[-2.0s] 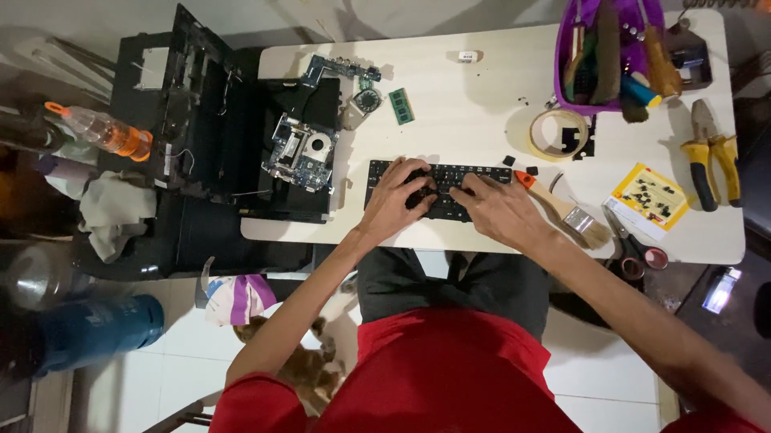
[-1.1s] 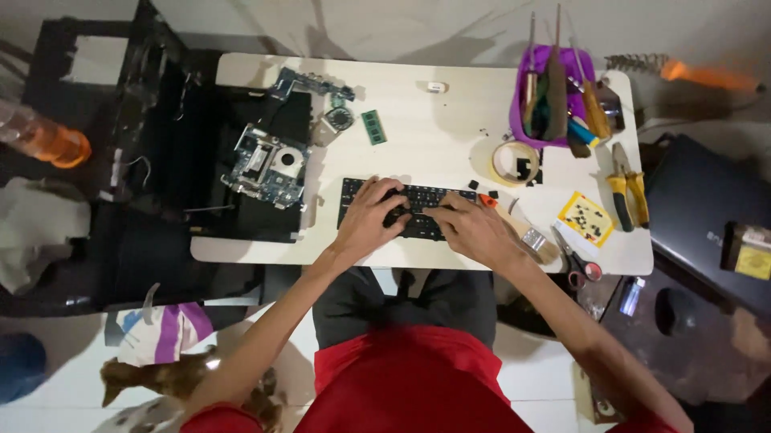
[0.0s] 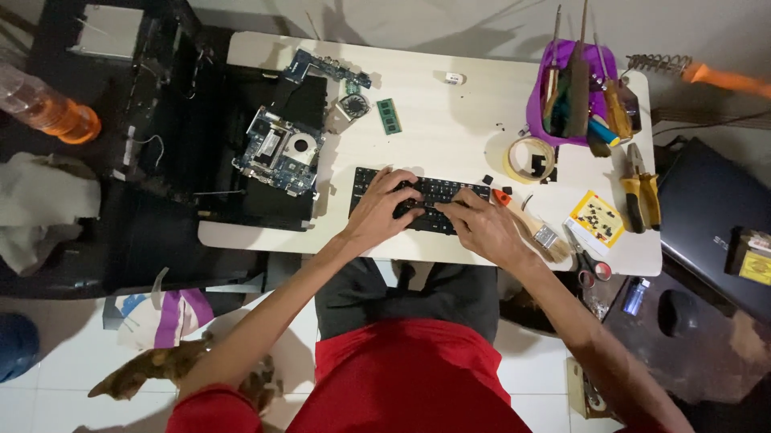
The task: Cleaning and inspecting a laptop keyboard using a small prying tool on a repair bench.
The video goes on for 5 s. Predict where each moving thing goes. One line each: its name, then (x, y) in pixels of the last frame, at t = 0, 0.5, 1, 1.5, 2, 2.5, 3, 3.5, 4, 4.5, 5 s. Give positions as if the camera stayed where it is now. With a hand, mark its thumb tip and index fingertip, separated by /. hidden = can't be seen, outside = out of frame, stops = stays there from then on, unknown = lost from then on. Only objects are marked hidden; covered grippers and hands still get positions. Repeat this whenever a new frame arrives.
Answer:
black laptop keyboard: (419, 203) (421, 205) (419, 205) (420, 204) (422, 204) (417, 200) (439, 193) (434, 218) (437, 222) stops
small thin metal prying tool: (438, 207) (438, 206) (439, 204) (440, 206) (442, 206) (489, 224) (484, 176) (437, 172) (459, 197) (464, 226) (463, 226)
left hand: (421, 211)/(419, 199) (423, 206)/(420, 197) (423, 207)/(419, 197) (422, 206)/(420, 195) (422, 207)/(423, 193) (430, 234)/(429, 173) (451, 219)/(418, 170) (430, 230)/(435, 223) (437, 247)/(437, 202) (434, 236)/(435, 206) (435, 225)/(439, 219)
right hand: (453, 214)/(440, 211) (454, 216)/(443, 211) (455, 214)/(444, 211) (452, 215)/(444, 211) (453, 212)/(446, 208) (479, 229)/(486, 229) (462, 187)/(468, 194) (429, 191)/(425, 187) (469, 208)/(461, 200) (470, 230)/(467, 228) (466, 231)/(466, 232)

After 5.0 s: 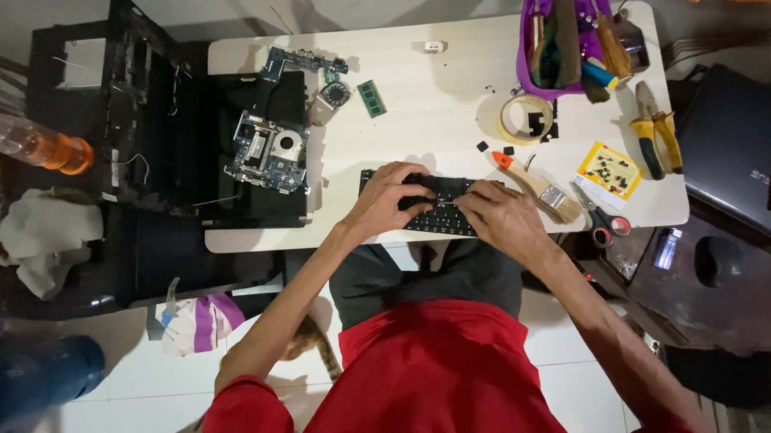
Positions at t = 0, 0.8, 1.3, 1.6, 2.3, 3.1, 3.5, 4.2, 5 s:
left hand: (430, 206)/(433, 199) (429, 206)/(433, 198) (426, 204)/(431, 197) (429, 205)/(434, 198) (430, 204)/(434, 199) (431, 205)/(433, 195) (431, 201)/(432, 192) (427, 193)/(430, 185) (425, 191)/(429, 183)
right hand: (461, 207)/(461, 207) (461, 204)/(460, 203) (461, 205)/(459, 204) (460, 206)/(458, 204) (460, 206)/(458, 203) (462, 205)/(463, 207) (463, 208)/(459, 204) (461, 195)/(459, 191) (461, 194)/(457, 191)

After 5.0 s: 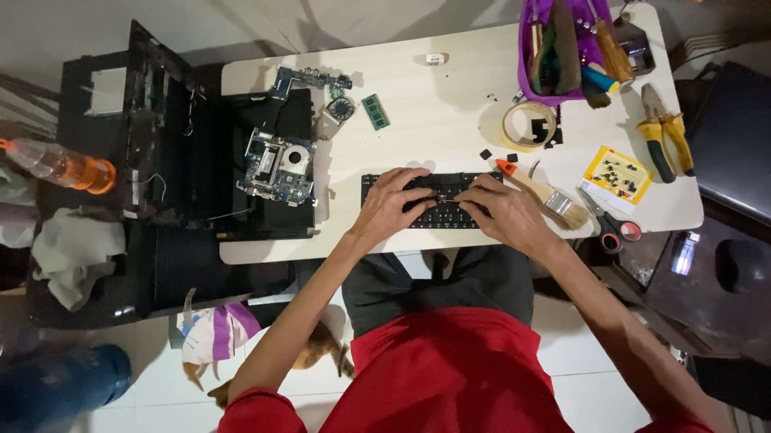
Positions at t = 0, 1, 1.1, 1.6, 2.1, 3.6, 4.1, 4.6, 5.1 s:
small thin metal prying tool: (457, 201) (456, 198) (455, 198) (456, 199) (457, 197) (458, 197) (455, 193) (449, 183) (441, 176)
left hand: (429, 202)/(433, 193) (430, 203)/(433, 194) (429, 202)/(432, 194) (430, 203)/(432, 195) (429, 202)/(432, 193) (429, 203)/(432, 193) (429, 204)/(431, 193) (432, 205)/(424, 195) (438, 215)/(422, 187)
right hand: (463, 204)/(460, 201) (463, 204)/(456, 198) (462, 202)/(456, 198) (462, 200)/(457, 198) (462, 201)/(460, 199) (467, 201)/(463, 196) (461, 193)/(460, 192) (450, 181)/(456, 180) (446, 179)/(448, 177)

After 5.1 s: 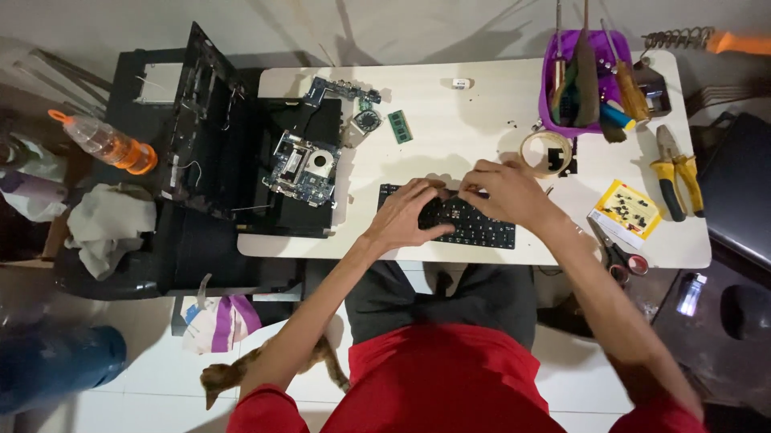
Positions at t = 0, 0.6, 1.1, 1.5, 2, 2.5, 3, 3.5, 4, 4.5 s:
small thin metal prying tool: (460, 191) (514, 215) (488, 181) (459, 179) (468, 218) (525, 199) (480, 219) (466, 218) stops
left hand: (454, 228)/(441, 201) (439, 190)/(433, 187) (437, 230)/(435, 225) (443, 228)/(443, 225) (447, 230)/(443, 209) (450, 249)/(451, 202) (449, 236)/(446, 211) (437, 224)/(437, 220) stops
right hand: (465, 195)/(467, 193) (500, 219)/(505, 214) (478, 202)/(477, 193) (459, 195)/(456, 189) (482, 224)/(475, 219) (531, 219)/(530, 206) (484, 223)/(478, 214) (476, 220)/(478, 222) (470, 222)/(473, 226) (471, 223)/(473, 225)

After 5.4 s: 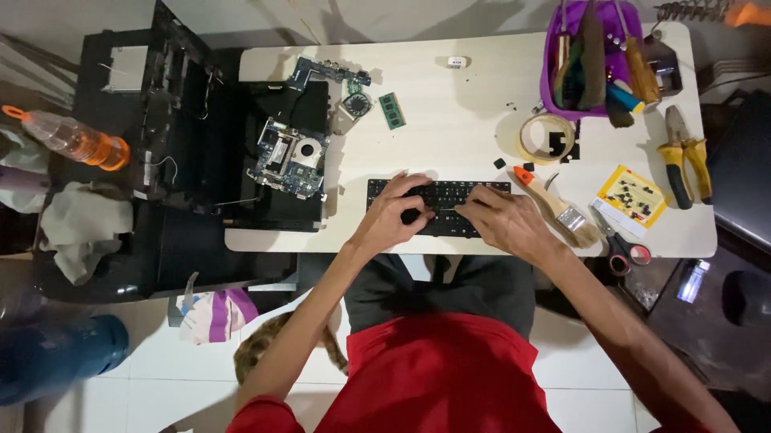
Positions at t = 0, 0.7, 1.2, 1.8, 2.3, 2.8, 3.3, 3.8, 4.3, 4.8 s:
left hand: (428, 216)/(423, 215) (432, 214)/(434, 207) (433, 214)/(439, 208) (432, 214)/(438, 207) (434, 213)/(438, 206) stops

